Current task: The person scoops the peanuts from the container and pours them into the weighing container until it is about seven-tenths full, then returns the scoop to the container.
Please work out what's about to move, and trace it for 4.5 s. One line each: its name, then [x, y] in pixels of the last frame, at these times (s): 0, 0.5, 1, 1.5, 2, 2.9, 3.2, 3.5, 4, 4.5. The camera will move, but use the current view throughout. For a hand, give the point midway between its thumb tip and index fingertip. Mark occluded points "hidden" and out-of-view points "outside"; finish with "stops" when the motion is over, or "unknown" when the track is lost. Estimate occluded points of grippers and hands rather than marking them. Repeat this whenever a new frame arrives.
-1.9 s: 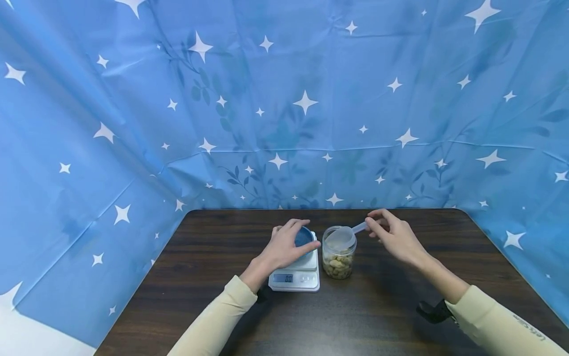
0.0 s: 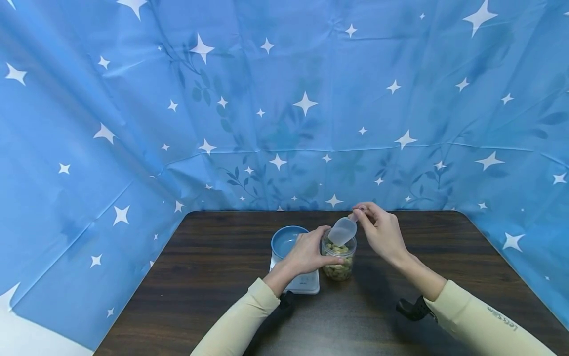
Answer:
right hand: [359, 211] [348, 215] [340, 220] [346, 215] [353, 210] [350, 213] [353, 215] [358, 214] [365, 208] [365, 210]

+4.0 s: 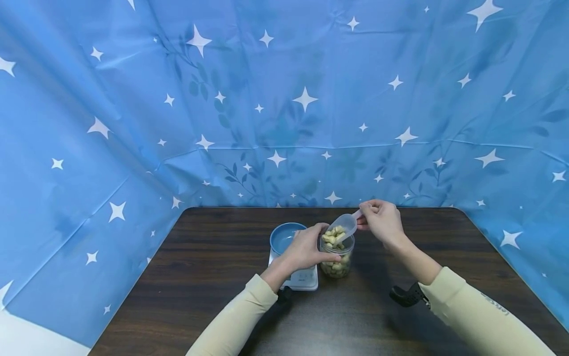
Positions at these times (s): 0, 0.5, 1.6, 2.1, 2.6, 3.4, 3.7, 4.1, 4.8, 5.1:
translucent plastic scoop: [344, 226] [344, 227] [353, 222] [357, 219] [348, 213] [318, 216] [318, 214] [321, 210] [343, 219] [342, 223]
scoopful of peanuts: [334, 235] [334, 236] [340, 226] [349, 221] [338, 215] [309, 224] [305, 226] [287, 243] stops
left hand: [340, 241] [340, 242] [340, 241] [330, 239] [297, 238] [292, 240] [292, 240] [292, 240] [303, 231] [323, 236]
right hand: [364, 206] [365, 208] [380, 209] [385, 206] [376, 198] [340, 197] [337, 193] [342, 188] [361, 193] [352, 203]

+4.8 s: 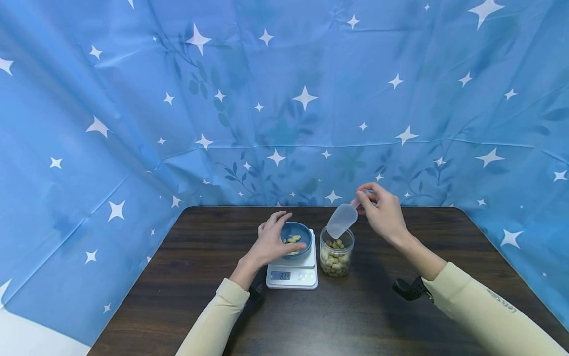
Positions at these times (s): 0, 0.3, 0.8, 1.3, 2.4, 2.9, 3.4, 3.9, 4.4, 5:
translucent plastic scoop: [343, 219] [342, 223] [337, 233] [336, 235] [335, 234] [335, 233] [338, 230] [342, 226] [347, 223] [352, 220]
scoopful of peanuts: hidden hidden hidden hidden [331, 243] [330, 241] [330, 238] [331, 235] [334, 232] [341, 227]
left hand: [303, 230] [323, 235] [338, 240] stops
right hand: [361, 192] [352, 202] [339, 221] [338, 221] [342, 209] [348, 209] [355, 206] [362, 203] [371, 202] [378, 205]

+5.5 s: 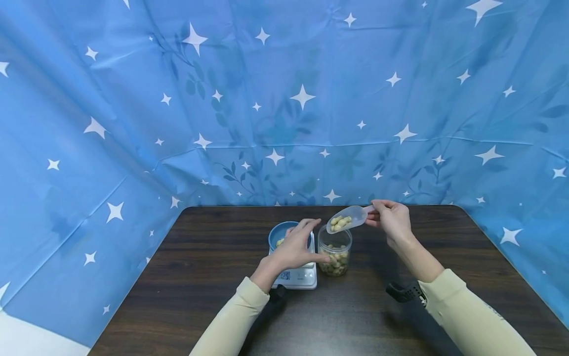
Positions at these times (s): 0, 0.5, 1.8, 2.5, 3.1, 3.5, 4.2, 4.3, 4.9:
translucent plastic scoop: [350, 218] [346, 215] [318, 213] [315, 210] [328, 210] [336, 210] [341, 225] [341, 226] [339, 233]
scoopful of peanuts: [340, 222] [336, 220] [309, 220] [293, 241] hidden hidden hidden hidden hidden
left hand: [330, 239] [300, 237] [291, 240] [291, 240] [292, 237] [299, 231] [326, 237] [329, 238] [336, 240]
right hand: [377, 203] [373, 198] [343, 192] [334, 185] [351, 184] [361, 183] [354, 198] [353, 199] [340, 211]

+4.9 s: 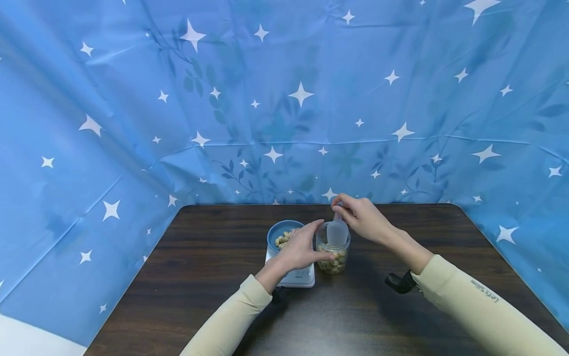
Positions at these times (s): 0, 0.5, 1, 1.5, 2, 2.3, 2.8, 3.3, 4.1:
translucent plastic scoop: [337, 231] [336, 232] [335, 233] [335, 233] [338, 226] [333, 228] [336, 226] [340, 222] [346, 217]
scoopful of peanuts: hidden hidden hidden hidden [330, 239] [327, 238] [328, 235] [330, 231] [336, 223]
left hand: [334, 238] [334, 237] [334, 237] [334, 237] [334, 237] [334, 237] [334, 237] [334, 238] [316, 231]
right hand: [338, 209] [336, 209] [342, 207] [343, 206] [352, 199] [347, 202] [353, 200] [362, 198] [372, 197]

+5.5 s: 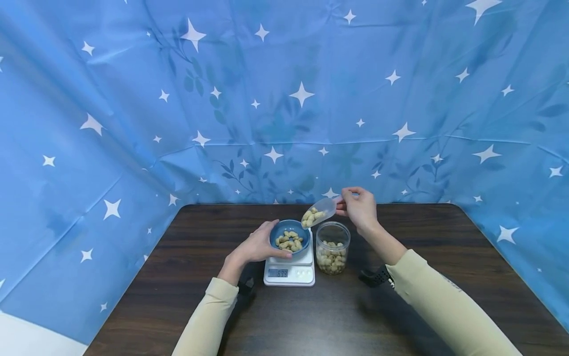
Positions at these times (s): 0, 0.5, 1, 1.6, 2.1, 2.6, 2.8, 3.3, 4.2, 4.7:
translucent plastic scoop: [322, 211] [313, 211] [316, 210] [332, 209] [336, 212] [341, 213] [340, 218] [337, 225] [332, 232] [330, 233]
scoopful of peanuts: [312, 217] [300, 227] [294, 237] hidden hidden hidden hidden hidden hidden hidden
left hand: [289, 237] [289, 237] [288, 237] [291, 230] [314, 231] [335, 237] stops
right hand: [347, 189] [331, 188] [336, 184] [352, 182] [358, 185] [364, 186] [361, 190] [348, 200] [331, 218] [333, 210]

